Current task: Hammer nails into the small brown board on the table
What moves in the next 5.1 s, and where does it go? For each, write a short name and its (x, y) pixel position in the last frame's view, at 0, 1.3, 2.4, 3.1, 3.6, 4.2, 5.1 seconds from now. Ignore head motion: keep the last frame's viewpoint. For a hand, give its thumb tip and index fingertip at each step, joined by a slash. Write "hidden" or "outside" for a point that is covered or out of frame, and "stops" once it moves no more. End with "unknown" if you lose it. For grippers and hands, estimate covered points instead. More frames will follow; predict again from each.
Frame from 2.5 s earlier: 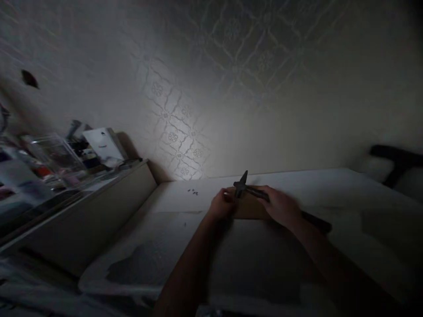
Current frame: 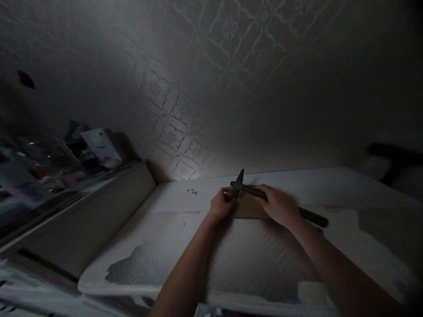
dark long-handled hammer: (258, 193) (258, 193) (256, 195) (257, 195) (258, 192) (268, 194) (263, 196)
right hand: (259, 198)/(254, 190) (259, 198)/(253, 190) (257, 199)/(252, 190) (258, 199)/(253, 189) (259, 197)/(255, 189) (269, 196)/(270, 195) (260, 195)/(259, 190)

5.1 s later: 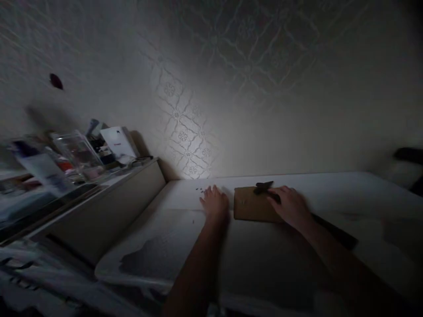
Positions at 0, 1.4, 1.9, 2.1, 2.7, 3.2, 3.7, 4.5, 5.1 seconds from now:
left hand: (223, 195)/(217, 188) (216, 196)/(215, 197) (218, 195)/(217, 197) (221, 195)/(220, 197) unknown
right hand: (270, 197)/(269, 192) (267, 198)/(266, 195) (266, 199)/(264, 195) (266, 199)/(263, 196) (262, 202)/(259, 199) (262, 203)/(258, 200) stops

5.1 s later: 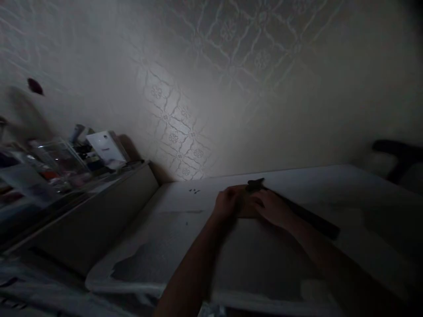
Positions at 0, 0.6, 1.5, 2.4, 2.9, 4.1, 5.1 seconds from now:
dark long-handled hammer: (270, 191) (270, 191) (270, 191) (266, 187) (260, 188) stops
right hand: (253, 202)/(250, 200) (253, 202)/(250, 200) (254, 201)/(251, 198) (271, 192)/(269, 187) (266, 193)/(260, 186) stops

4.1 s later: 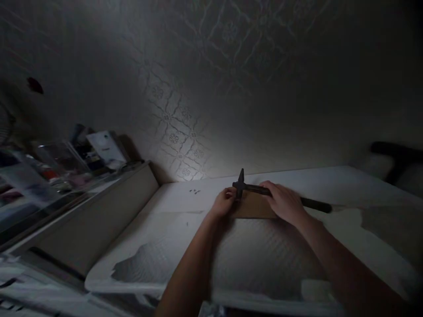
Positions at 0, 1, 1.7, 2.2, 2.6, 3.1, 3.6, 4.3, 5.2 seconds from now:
dark long-handled hammer: (262, 190) (261, 190) (261, 191) (261, 192) (261, 191) (261, 191) (262, 190) (270, 193) (270, 193)
left hand: (237, 198)/(237, 193) (235, 200)/(236, 194) (234, 200)/(236, 193) (233, 197)/(236, 194) (232, 197)/(236, 193) (232, 197)/(236, 194) (232, 196)/(235, 193) (232, 195)/(235, 193) (207, 197)/(199, 193)
right hand: (266, 196)/(260, 188) (266, 197)/(260, 189) (266, 197)/(260, 189) (266, 197)/(259, 189) (267, 196)/(260, 189) (266, 196)/(260, 189) (266, 196)/(260, 188) (272, 197)/(271, 194) (269, 194)/(268, 190)

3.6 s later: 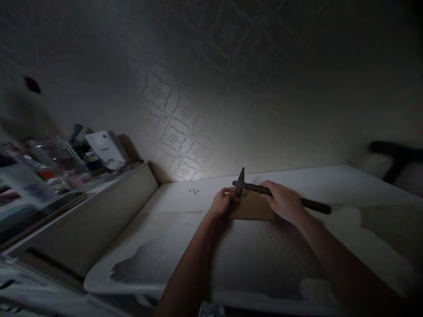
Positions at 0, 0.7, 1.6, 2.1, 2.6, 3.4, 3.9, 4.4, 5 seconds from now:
dark long-handled hammer: (262, 189) (269, 192) stops
left hand: (232, 195)/(234, 193) (231, 195)/(234, 193) (207, 196)/(199, 192) (203, 197)/(204, 198) (201, 197)/(202, 198) (206, 196)/(207, 196) (208, 202)/(207, 202) unknown
right hand: (266, 196)/(260, 187) (271, 197)/(270, 193) (269, 194)/(268, 189) (268, 194)/(267, 190) (267, 194)/(266, 190) (265, 193)/(263, 189) (264, 193)/(262, 189) stops

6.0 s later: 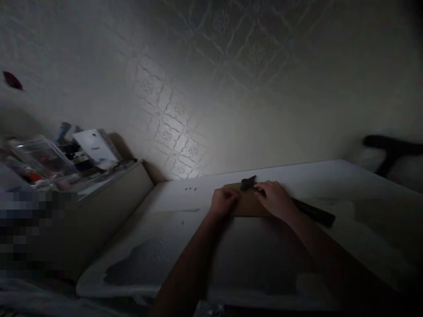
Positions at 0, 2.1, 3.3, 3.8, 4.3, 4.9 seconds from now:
left hand: (237, 196)/(239, 197) (236, 199)/(235, 197) (235, 201)/(233, 192) (234, 201)/(233, 192) (236, 210)/(229, 194) (236, 209)/(227, 193)
right hand: (256, 192)/(254, 188) (266, 193)/(266, 189) (263, 190)/(253, 183) stops

